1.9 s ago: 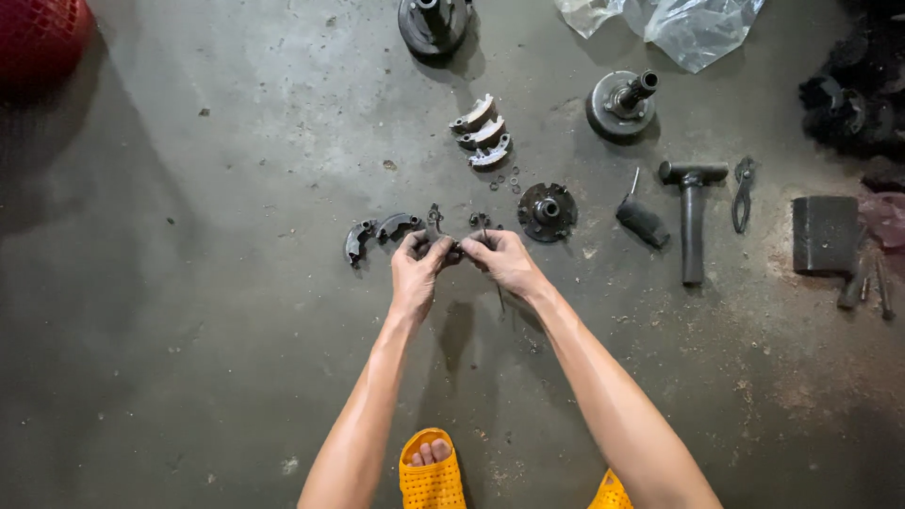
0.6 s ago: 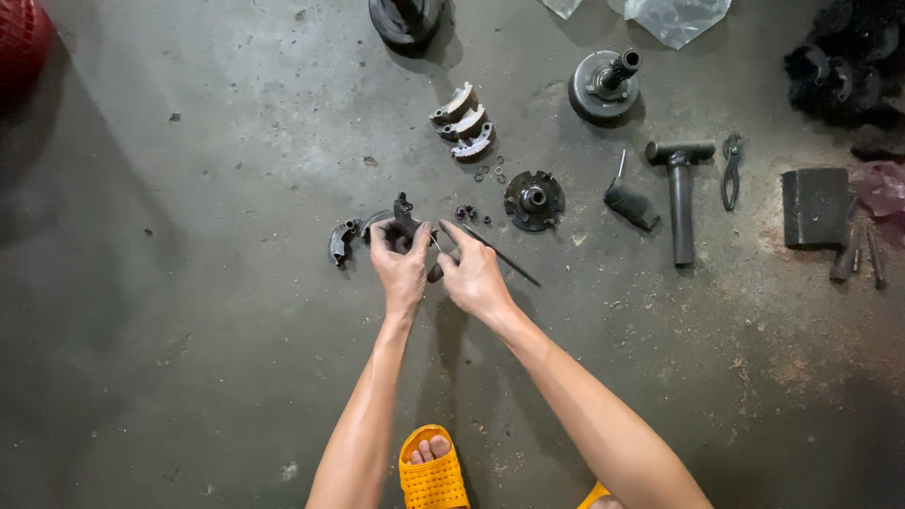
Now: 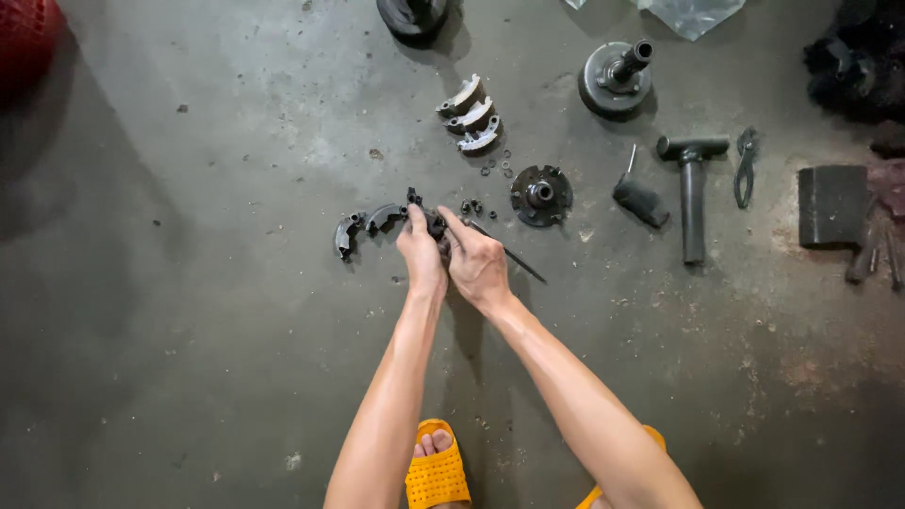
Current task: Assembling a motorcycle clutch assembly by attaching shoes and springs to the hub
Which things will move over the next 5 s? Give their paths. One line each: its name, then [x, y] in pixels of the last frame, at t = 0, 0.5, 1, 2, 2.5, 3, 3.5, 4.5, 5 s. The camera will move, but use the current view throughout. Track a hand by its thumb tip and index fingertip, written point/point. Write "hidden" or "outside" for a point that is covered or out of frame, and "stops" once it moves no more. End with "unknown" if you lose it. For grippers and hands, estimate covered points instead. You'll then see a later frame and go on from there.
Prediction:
worn dark clutch shoe: [346, 236] [346, 236] [359, 235] [384, 233] [401, 222] [631, 207] [580, 214] hidden hidden
worn dark clutch shoe: [433, 226] [393, 219] [391, 211] [416, 214] [430, 215] [798, 147] outside hidden hidden
thin wire spring hook: [464, 238] [481, 233] [503, 282] [483, 291] stops
left hand: [411, 207]/[432, 217] [400, 229]/[383, 208] [358, 229]/[326, 204] [405, 244]/[372, 210] [418, 229]/[413, 210] [636, 228]/[630, 207] [583, 232]/[579, 219] [544, 199]/[551, 175] [555, 205]/[556, 185]
right hand: [453, 231]/[440, 208] [497, 227]/[492, 203] [461, 270]/[470, 258] [415, 247]/[380, 200] [445, 220]/[439, 214] [796, 159]/[792, 157] outside [570, 230]/[560, 218] [571, 235]/[564, 221]

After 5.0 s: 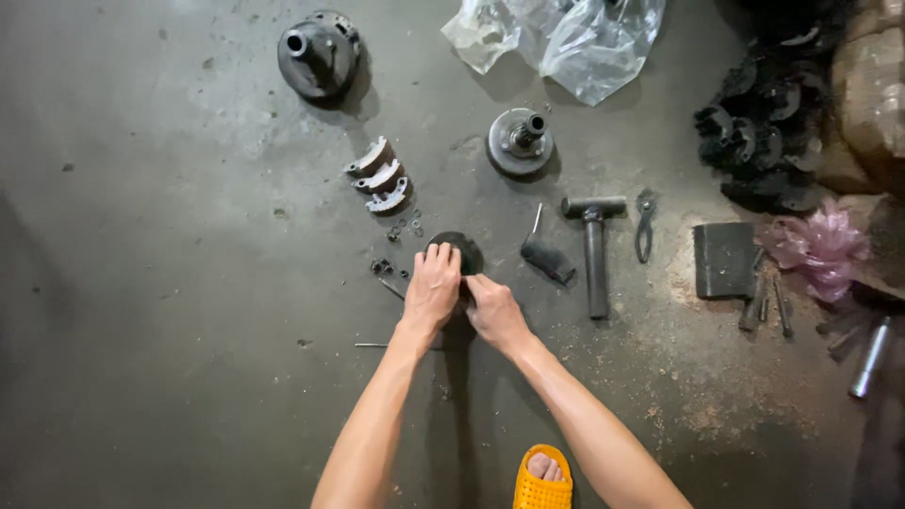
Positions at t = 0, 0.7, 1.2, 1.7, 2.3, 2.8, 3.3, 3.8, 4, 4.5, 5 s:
dark round clutch hub plate: [452, 260] [447, 261] [446, 257] [434, 252] [438, 260] [438, 256] [437, 259] [436, 261] [439, 260] [442, 256] [432, 258]
silver clutch shoe: [389, 198] [389, 198] [389, 198] [373, 202] [477, 269] [462, 292] [458, 298] [458, 304] hidden hidden hidden
silver clutch shoe: [378, 177] [378, 177] [378, 177] [378, 177] [378, 177] [378, 177] [362, 183] [462, 220] [494, 274] [476, 279] [470, 284]
left hand: [454, 270]/[454, 251] [449, 265]/[450, 254] [443, 258]/[445, 244] [433, 258]/[436, 249] [439, 262]/[439, 248] [445, 267]/[439, 248] [438, 267]/[440, 259] [439, 268]/[443, 255] [440, 272]/[451, 257] [450, 268]/[441, 252] [440, 265]/[432, 249]
right hand: [470, 299]/[462, 286] [468, 302]/[463, 282] [459, 283]/[464, 277] [368, 208]/[370, 200] [474, 289]/[473, 248] [458, 315]/[459, 273] [375, 198]/[362, 183] [446, 232]/[455, 213] [490, 285]/[495, 262] [474, 295]/[472, 264] [396, 183]/[371, 160]

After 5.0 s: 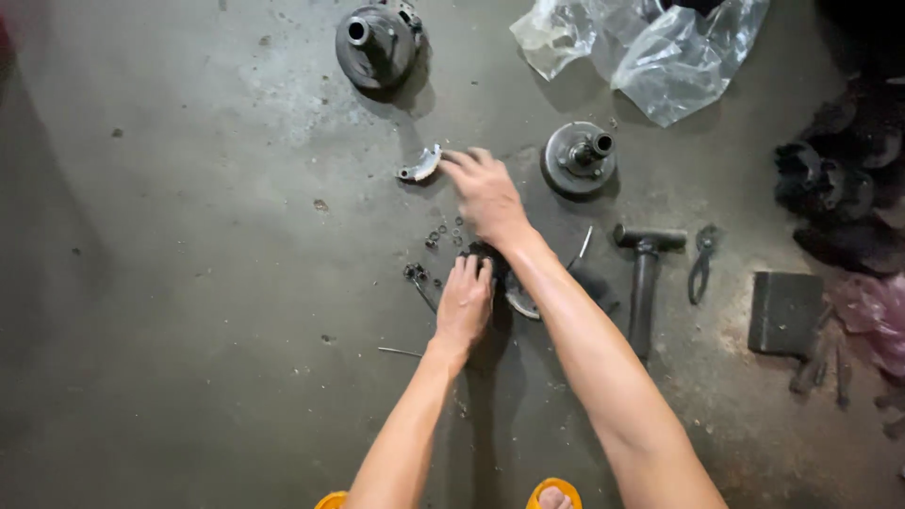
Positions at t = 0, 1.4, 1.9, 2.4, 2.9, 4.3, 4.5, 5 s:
dark round clutch hub plate: [484, 270] [490, 279] [492, 283] [496, 282] [501, 270] [498, 257] [498, 251] [505, 287]
silver clutch shoe: [520, 303] [489, 332] [494, 336] [502, 328] [527, 270] hidden hidden hidden
silver clutch shoe: [421, 165] [524, 278] [507, 251] [493, 254] [482, 249] hidden hidden hidden
left hand: [491, 278]/[485, 260] [486, 290]/[501, 274] [486, 290]/[500, 279] [487, 289]/[481, 248] [460, 278]/[445, 276] [501, 299]/[526, 237] [499, 294]/[525, 231] [454, 260]/[481, 239]
right hand: [460, 187]/[438, 161] [523, 294]/[523, 266] [576, 252]/[581, 229] [503, 354]/[511, 303] [540, 294]/[550, 253] [537, 338]/[533, 322] [542, 342]/[537, 327] [510, 355]/[569, 244]

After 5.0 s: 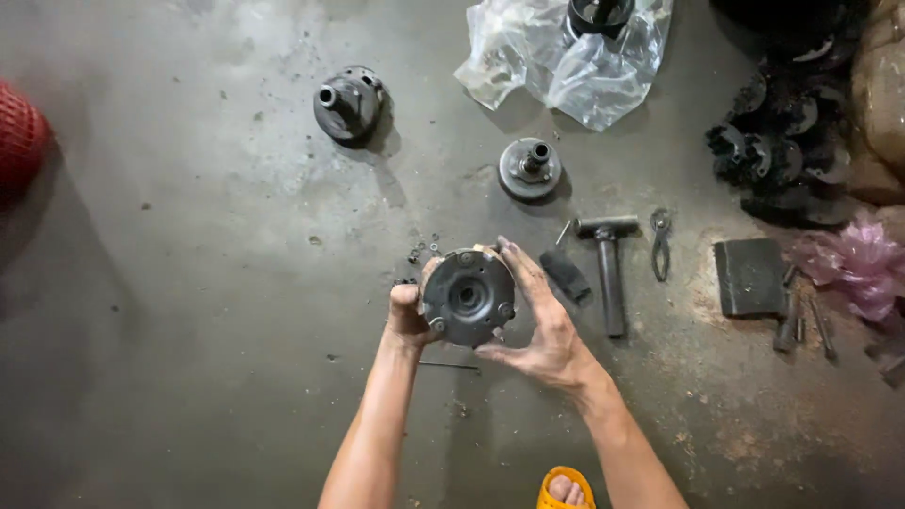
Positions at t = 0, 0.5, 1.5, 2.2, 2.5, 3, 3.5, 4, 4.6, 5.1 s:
dark round clutch hub plate: [468, 297] [458, 273] [450, 298] [466, 296] [467, 293] [459, 283] [468, 290] stops
silver clutch shoe: hidden hidden hidden [476, 274] [498, 268] [489, 270] hidden hidden [494, 281] [492, 284]
left hand: [423, 281]/[447, 261] [472, 296]/[462, 240] [391, 270]/[383, 264] [476, 329]/[447, 273] [472, 327]/[448, 270] [464, 312]/[453, 282] [478, 317]/[443, 268] [480, 329]/[449, 275] [481, 328]/[449, 272] [472, 330]/[452, 268]
right hand: [470, 352]/[503, 248] [480, 327]/[503, 245] [418, 255]/[419, 250] [471, 281]/[492, 270] [488, 277]/[513, 275] [403, 281]/[404, 275] [484, 274]/[481, 263] [487, 283]/[487, 276] [510, 289]/[504, 257] [495, 267]/[499, 269]

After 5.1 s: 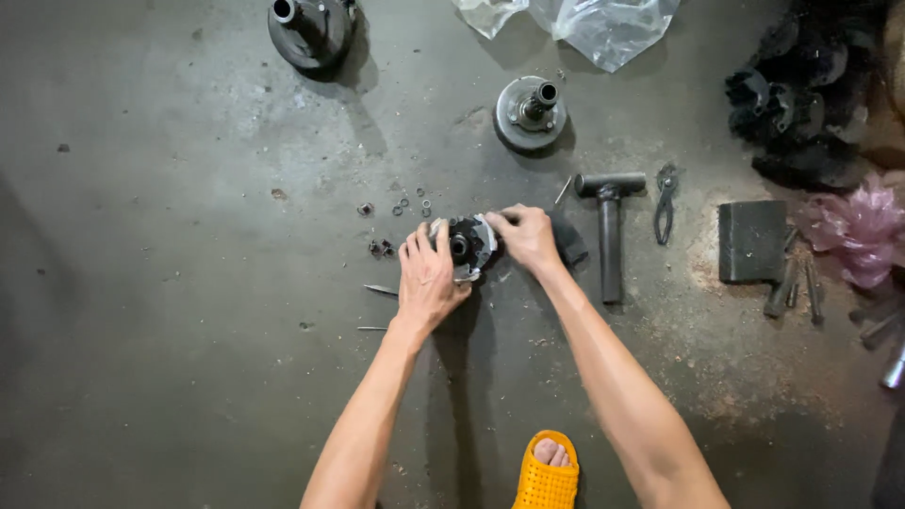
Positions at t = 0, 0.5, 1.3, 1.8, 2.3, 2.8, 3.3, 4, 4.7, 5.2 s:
dark round clutch hub plate: [461, 247] [481, 245] [475, 245] [447, 242] [460, 237] stops
silver clutch shoe: [485, 236] hidden hidden hidden [485, 233] [480, 233] hidden hidden [489, 270] [489, 270]
dark pointed metal pick: [387, 291] [387, 291] [387, 291] [387, 291] [437, 297] [493, 303] [475, 221] [495, 270] [514, 315] [509, 316]
left hand: [463, 284]/[442, 219] [499, 296]/[454, 198] [501, 288]/[464, 210] [474, 274]/[434, 210] [453, 251]/[432, 203] [444, 276]/[438, 205] [449, 273]/[433, 212] [441, 261]/[433, 213] [442, 252]/[434, 212] [436, 243]/[436, 214]
right hand: [488, 217]/[492, 219] [495, 244]/[482, 213] [485, 265]/[475, 214] [505, 247]/[508, 234] [486, 299]/[493, 298] [514, 317]/[520, 322] [490, 227]/[486, 228] [484, 227]/[483, 234] [505, 318]/[503, 312] [472, 235]/[478, 227]

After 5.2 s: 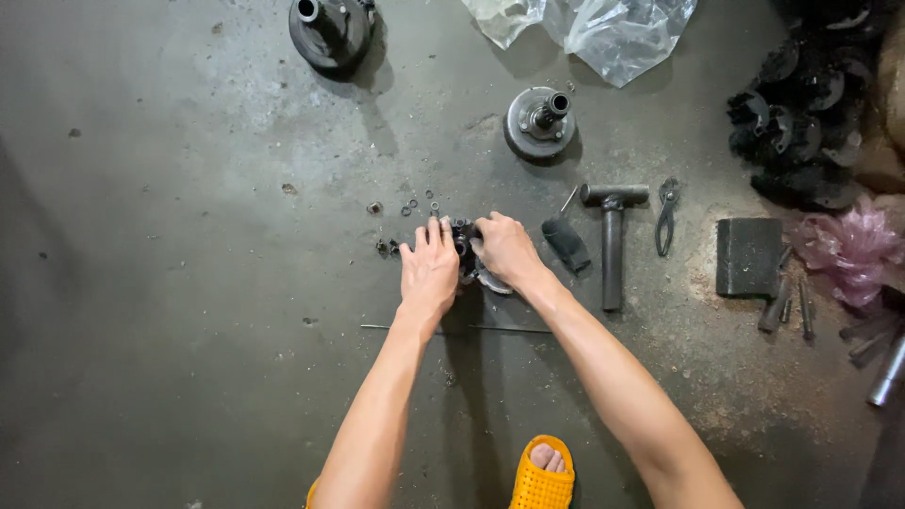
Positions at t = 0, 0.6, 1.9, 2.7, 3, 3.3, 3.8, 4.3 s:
dark round clutch hub plate: [460, 249] [461, 249] [464, 248] [462, 246] [490, 257] [503, 253] stops
silver clutch shoe: [493, 281] [493, 281] [489, 243] [486, 238] [516, 247] hidden hidden hidden
left hand: [442, 252]/[443, 223] [441, 252]/[442, 222] [443, 252]/[444, 222] [466, 276]/[440, 216] [501, 297]/[473, 211] [527, 300]/[481, 213] [519, 296]/[485, 214] [524, 295]/[490, 217]
right hand: [477, 245]/[483, 237] [477, 243]/[478, 238] [532, 230]/[536, 207] [493, 228]/[492, 221] [528, 214]/[527, 244] [522, 254]/[509, 215] [507, 261]/[503, 216] [510, 266]/[498, 220]

